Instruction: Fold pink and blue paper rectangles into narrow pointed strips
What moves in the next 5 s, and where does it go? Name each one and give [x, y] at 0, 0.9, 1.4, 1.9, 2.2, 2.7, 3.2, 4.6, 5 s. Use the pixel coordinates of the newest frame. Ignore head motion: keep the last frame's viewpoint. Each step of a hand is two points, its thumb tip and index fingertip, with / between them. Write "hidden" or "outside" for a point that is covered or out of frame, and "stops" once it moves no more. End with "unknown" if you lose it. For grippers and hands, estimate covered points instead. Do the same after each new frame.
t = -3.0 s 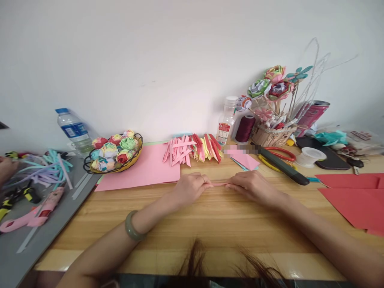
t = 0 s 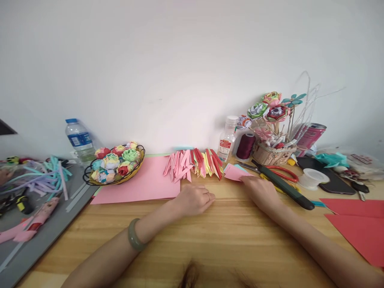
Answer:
pink paper rectangle: [239, 174] [215, 208] [217, 213] [217, 216] [217, 219] [217, 205] [218, 200] stops
left hand: [213, 199]/[211, 199] [210, 217]/[211, 217] [205, 210]/[209, 213] [207, 216]/[205, 214] [209, 221]/[207, 213] [207, 207]/[206, 208] [207, 201]/[205, 199] stops
right hand: [247, 183]/[244, 185] [226, 217]/[220, 216] [227, 210]/[229, 215] [228, 211]/[230, 213] [228, 213]/[228, 214] [227, 206]/[227, 205] [232, 199]/[228, 196] [232, 198]/[234, 201] [233, 199]/[235, 203]

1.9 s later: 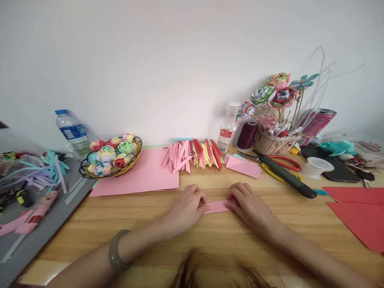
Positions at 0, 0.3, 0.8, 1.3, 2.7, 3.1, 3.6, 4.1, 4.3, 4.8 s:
pink paper rectangle: [217, 206] [217, 209] [216, 196] [218, 191] [218, 191] [218, 192] [218, 199] stops
left hand: [206, 207]/[205, 204] [209, 211]/[207, 204] [206, 197]/[206, 198] [207, 192]/[205, 189] [205, 191]/[203, 188] [205, 191]/[204, 190] [204, 200]/[208, 203] [204, 201]/[209, 203] [212, 205]/[211, 200] [207, 204]/[224, 203]
right hand: [228, 201]/[230, 202] [228, 203]/[228, 204] [227, 197]/[227, 195] [233, 189]/[229, 186] [233, 189]/[235, 191] [233, 189]/[235, 193] [238, 200]/[232, 204] [237, 201]/[232, 204] [236, 198]/[232, 201] [230, 208]/[220, 201]

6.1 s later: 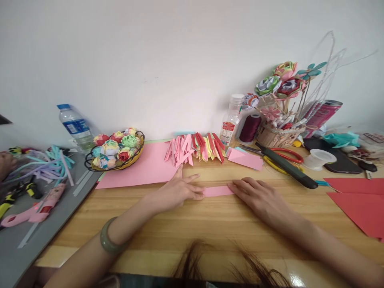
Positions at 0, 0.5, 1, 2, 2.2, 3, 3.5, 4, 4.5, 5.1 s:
left hand: [190, 195]/[207, 200] [187, 193]/[204, 200] [202, 191]/[208, 193] [213, 204]/[217, 201] [214, 207]/[216, 205] [212, 193]/[219, 182] [216, 194]/[214, 190] [217, 193]/[214, 195] [213, 197]/[213, 192] [208, 210]/[210, 205]
right hand: [244, 195]/[230, 186] [251, 196]/[238, 188] [230, 194]/[222, 186] [228, 199]/[227, 202] [226, 201]/[226, 204] [224, 204]/[218, 203] [220, 201]/[217, 204] [220, 196]/[220, 201] stops

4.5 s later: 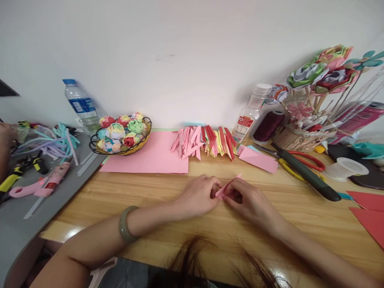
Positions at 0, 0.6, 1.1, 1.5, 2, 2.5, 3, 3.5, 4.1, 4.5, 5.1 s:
pink paper rectangle: [225, 189] [227, 190] [230, 211] [232, 219] [233, 214] [232, 214] [231, 214] [231, 216] [226, 216] stops
left hand: [220, 196]/[220, 190] [213, 207]/[215, 203] [216, 200]/[216, 196] [217, 199]/[216, 200] [220, 195]/[218, 194] [221, 194]/[216, 193] [218, 195]/[220, 193] [219, 195]/[217, 194] [217, 200]/[221, 196] stops
right hand: [228, 195]/[226, 198] [226, 196]/[224, 200] [224, 215]/[218, 210] [229, 192]/[230, 197] [229, 190]/[226, 192] [228, 198]/[222, 197] [229, 198]/[223, 196] [229, 199]/[224, 198] [229, 200]/[221, 196] [232, 200]/[222, 193] [237, 199]/[222, 191]

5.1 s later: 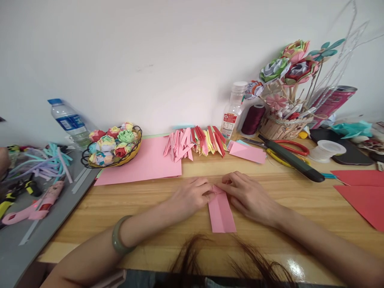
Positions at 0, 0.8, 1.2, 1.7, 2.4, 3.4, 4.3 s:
pink paper rectangle: [221, 210] [216, 207] [219, 184] [219, 184] [219, 184] [230, 205] [230, 208]
left hand: [212, 197]/[214, 195] [210, 194]/[215, 190] [215, 200]/[210, 200] [212, 201]/[208, 202] [214, 202]/[215, 200] [212, 199]/[217, 195] [212, 199]/[220, 194]
right hand: [230, 193]/[215, 187] [239, 212]/[225, 209] [227, 195]/[222, 199] [224, 192]/[225, 198] [224, 192]/[226, 196] [226, 184]/[228, 186] [227, 193]/[227, 197]

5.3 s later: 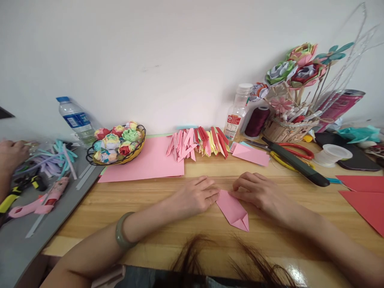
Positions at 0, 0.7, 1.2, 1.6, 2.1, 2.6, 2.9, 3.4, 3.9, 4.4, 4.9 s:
pink paper rectangle: [232, 209] [221, 185] [220, 186] [220, 185] [220, 185] [221, 185] [220, 185] [220, 185] [220, 185] [219, 186] [219, 188]
left hand: [214, 199]/[219, 195] [214, 194]/[209, 191] [215, 193]/[213, 194] [213, 191]/[212, 192] [211, 188]/[209, 192] [211, 188]/[209, 189] [211, 187]/[216, 187] [211, 194]/[213, 193] [209, 194]/[211, 195] [206, 193]/[213, 195] [203, 190]/[207, 189]
right hand: [238, 195]/[235, 201] [235, 188]/[228, 185] [236, 190]/[233, 193] [233, 188]/[233, 193] [233, 186]/[234, 190] [234, 186]/[235, 187] [235, 186]/[230, 188] [242, 197]/[229, 195] [239, 196]/[231, 195] [235, 199]/[224, 194] [240, 204]/[229, 208]

